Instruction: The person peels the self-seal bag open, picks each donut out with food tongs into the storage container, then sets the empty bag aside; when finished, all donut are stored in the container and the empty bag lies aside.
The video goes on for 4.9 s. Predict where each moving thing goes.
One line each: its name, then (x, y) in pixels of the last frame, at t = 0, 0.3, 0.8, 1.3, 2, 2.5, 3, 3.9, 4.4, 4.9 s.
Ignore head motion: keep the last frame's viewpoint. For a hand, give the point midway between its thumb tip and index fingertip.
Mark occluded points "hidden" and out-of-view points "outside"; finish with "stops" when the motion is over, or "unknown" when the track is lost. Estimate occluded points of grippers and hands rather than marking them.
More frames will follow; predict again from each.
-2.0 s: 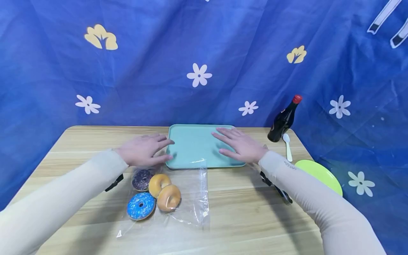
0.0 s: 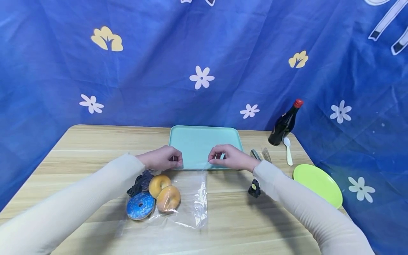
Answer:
left hand: (168, 167) (168, 167) (169, 167) (168, 167) (168, 167) (168, 167) (168, 166) (161, 189) stops
right hand: (199, 164) (195, 160) (192, 174) (190, 172) (195, 173) (201, 174) (195, 185) (197, 189) (205, 187) (205, 190)

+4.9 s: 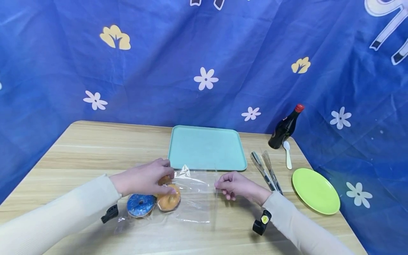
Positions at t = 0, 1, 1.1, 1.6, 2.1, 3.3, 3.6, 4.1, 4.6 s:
metal food tongs: (270, 177) (270, 177) (270, 177) (270, 177) (270, 177) (270, 177) (271, 177) (273, 176) (258, 173)
left hand: (163, 189) (167, 188) (167, 187) (169, 185) (173, 181) stops
right hand: (206, 190) (196, 193) (195, 194) (195, 194) (195, 194) (248, 165) (260, 170) (261, 175) (250, 177)

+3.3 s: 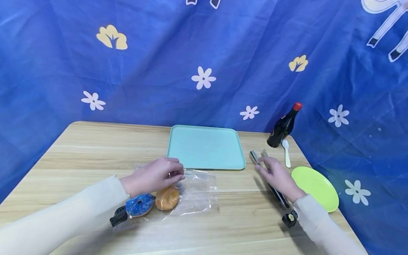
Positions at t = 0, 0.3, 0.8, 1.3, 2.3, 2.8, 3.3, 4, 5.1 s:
metal food tongs: (269, 176) (269, 176) (271, 174) (256, 172) (208, 186) (199, 185) (197, 189) (199, 189) (242, 179)
blue frosted donut: (167, 198) (167, 198) (167, 198) (167, 198) (167, 198) (167, 198) (166, 200) (169, 201) (212, 180)
right hand: (246, 164) (258, 168) (259, 174) (248, 176) (203, 187) (196, 187) (194, 191) (196, 191) (239, 182)

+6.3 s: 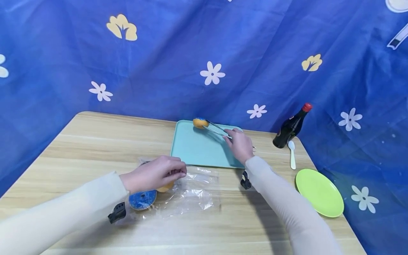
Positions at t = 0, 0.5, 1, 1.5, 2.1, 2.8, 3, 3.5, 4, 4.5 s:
metal food tongs: (223, 133) (216, 133) (218, 138) (221, 139) (232, 151) (245, 181) (237, 186) (211, 183) (196, 181) (193, 182)
blue frosted donut: (200, 123) (192, 124) (193, 128) stops
right hand: (212, 134) (203, 133) (205, 137) (209, 138) (226, 155) (240, 185) (232, 190) (206, 185) (191, 186) (189, 186)

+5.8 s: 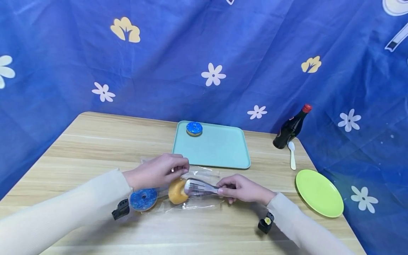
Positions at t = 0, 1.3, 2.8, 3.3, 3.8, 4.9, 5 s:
metal food tongs: (210, 188) (258, 153) (247, 144) (245, 148) (247, 149) (246, 185) (244, 185)
chocolate sprinkled donut: (178, 191) (233, 135) (227, 131) (224, 135) stops
right hand: (207, 193) (248, 155) (237, 148) (236, 151) (239, 151) (242, 187) (240, 188)

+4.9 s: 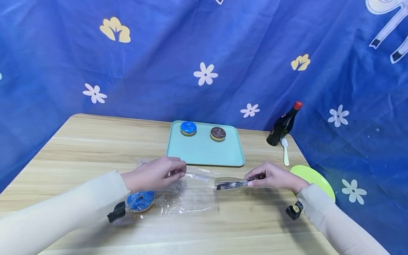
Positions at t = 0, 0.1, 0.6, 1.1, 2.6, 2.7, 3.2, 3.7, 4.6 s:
metal food tongs: (240, 182) (238, 182) (220, 183) (198, 188) (179, 191) (177, 191) (177, 190) (199, 188) (249, 185)
blue frosted donut: (140, 200) (140, 200) (140, 200) (140, 200) (140, 200) (140, 200) (142, 196) (166, 194) (213, 182)
right hand: (236, 184) (235, 186) (215, 185) (193, 190) (172, 194) (171, 194) (175, 194) (197, 192) (245, 189)

